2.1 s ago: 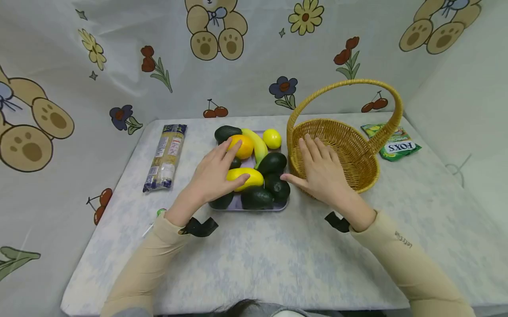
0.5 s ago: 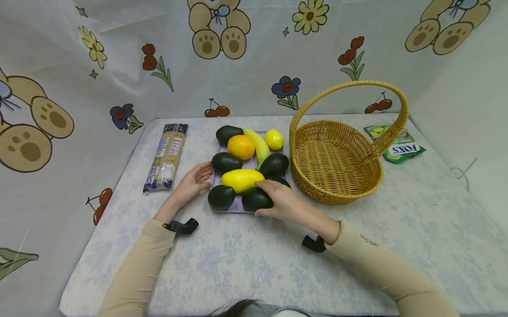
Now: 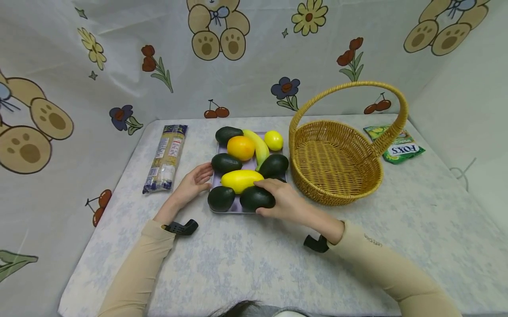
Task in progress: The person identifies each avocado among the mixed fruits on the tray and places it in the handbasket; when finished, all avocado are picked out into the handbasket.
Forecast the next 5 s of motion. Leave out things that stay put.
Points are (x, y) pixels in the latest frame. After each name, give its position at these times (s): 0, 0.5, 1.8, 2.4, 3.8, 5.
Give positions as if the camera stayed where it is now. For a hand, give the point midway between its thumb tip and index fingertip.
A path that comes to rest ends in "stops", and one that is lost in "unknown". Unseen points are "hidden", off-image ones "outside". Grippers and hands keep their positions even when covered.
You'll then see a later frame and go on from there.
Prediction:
dark green avocado: (257, 199) (281, 173) (326, 180) stops
dark green avocado: (280, 180) (280, 180) (280, 180) (280, 180) (275, 189) (291, 177)
right hand: (259, 197) (286, 172) (328, 180) (328, 179) (278, 193) (298, 179)

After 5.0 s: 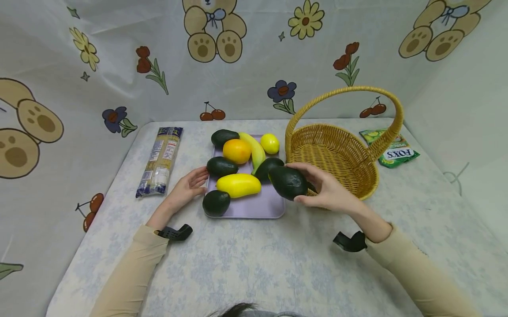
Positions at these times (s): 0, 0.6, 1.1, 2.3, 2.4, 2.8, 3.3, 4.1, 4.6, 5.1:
dark green avocado: (288, 182) (333, 165) (329, 169) (334, 172) stops
dark green avocado: (216, 203) (216, 203) (216, 203) (216, 203) (216, 203) (216, 203) (216, 203) (217, 200) (260, 166) (310, 153)
right hand: (295, 183) (340, 164) (335, 168) (307, 162) (293, 166) (247, 178) (221, 196) (218, 198) (266, 164) (317, 151)

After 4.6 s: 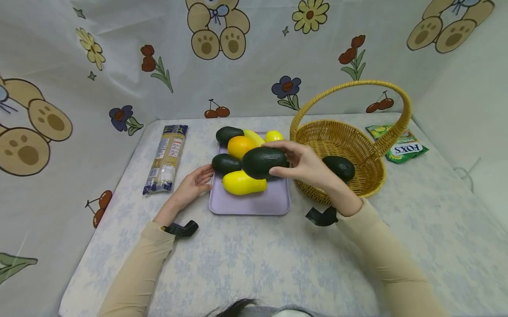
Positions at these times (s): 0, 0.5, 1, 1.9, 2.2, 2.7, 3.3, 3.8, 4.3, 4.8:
dark green avocado: (264, 163) (315, 149) (316, 162) (315, 170) stops
right hand: (270, 161) (322, 148) (322, 158) (318, 166) (317, 158) (277, 159) (230, 152) (226, 159) (227, 163) (225, 155)

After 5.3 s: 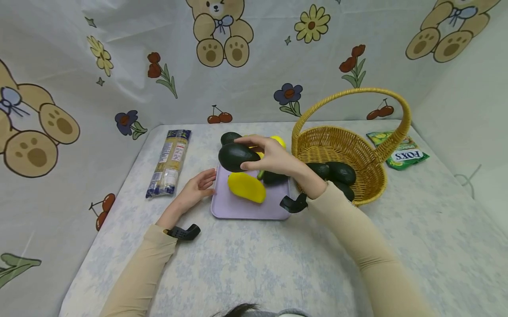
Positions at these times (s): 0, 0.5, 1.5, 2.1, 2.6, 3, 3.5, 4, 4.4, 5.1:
dark green avocado: (238, 158) (288, 154) (353, 169) (361, 178) (360, 179) (360, 179) (359, 179) (359, 184) stops
right hand: (241, 154) (293, 152) (359, 167) (367, 176) (368, 177) (368, 178) (366, 176) (353, 168) (311, 162) (273, 160)

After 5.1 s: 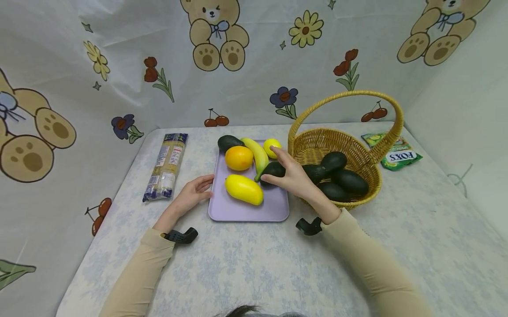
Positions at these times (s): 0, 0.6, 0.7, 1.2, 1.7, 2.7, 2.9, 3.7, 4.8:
dark green avocado: (273, 173) (271, 174) (270, 174) (266, 181) (266, 181) (297, 167) (330, 161) (337, 166) (332, 165)
right hand: (269, 162) (269, 168) (269, 170) (265, 173) (267, 178) (297, 165) (332, 160) (343, 164) (337, 161)

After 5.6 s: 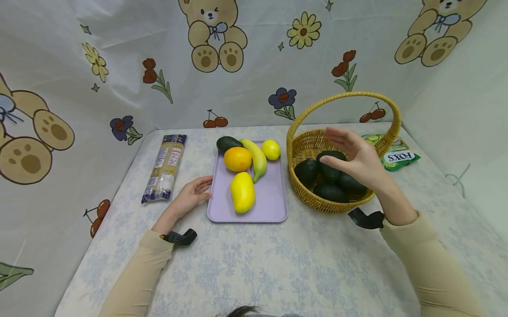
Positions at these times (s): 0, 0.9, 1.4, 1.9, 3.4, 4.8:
dark green avocado: (229, 144) (229, 144) (229, 144) (229, 144) (226, 141) (240, 124)
right hand: (328, 144) (233, 128) (224, 120) (225, 127) (223, 137) (236, 119)

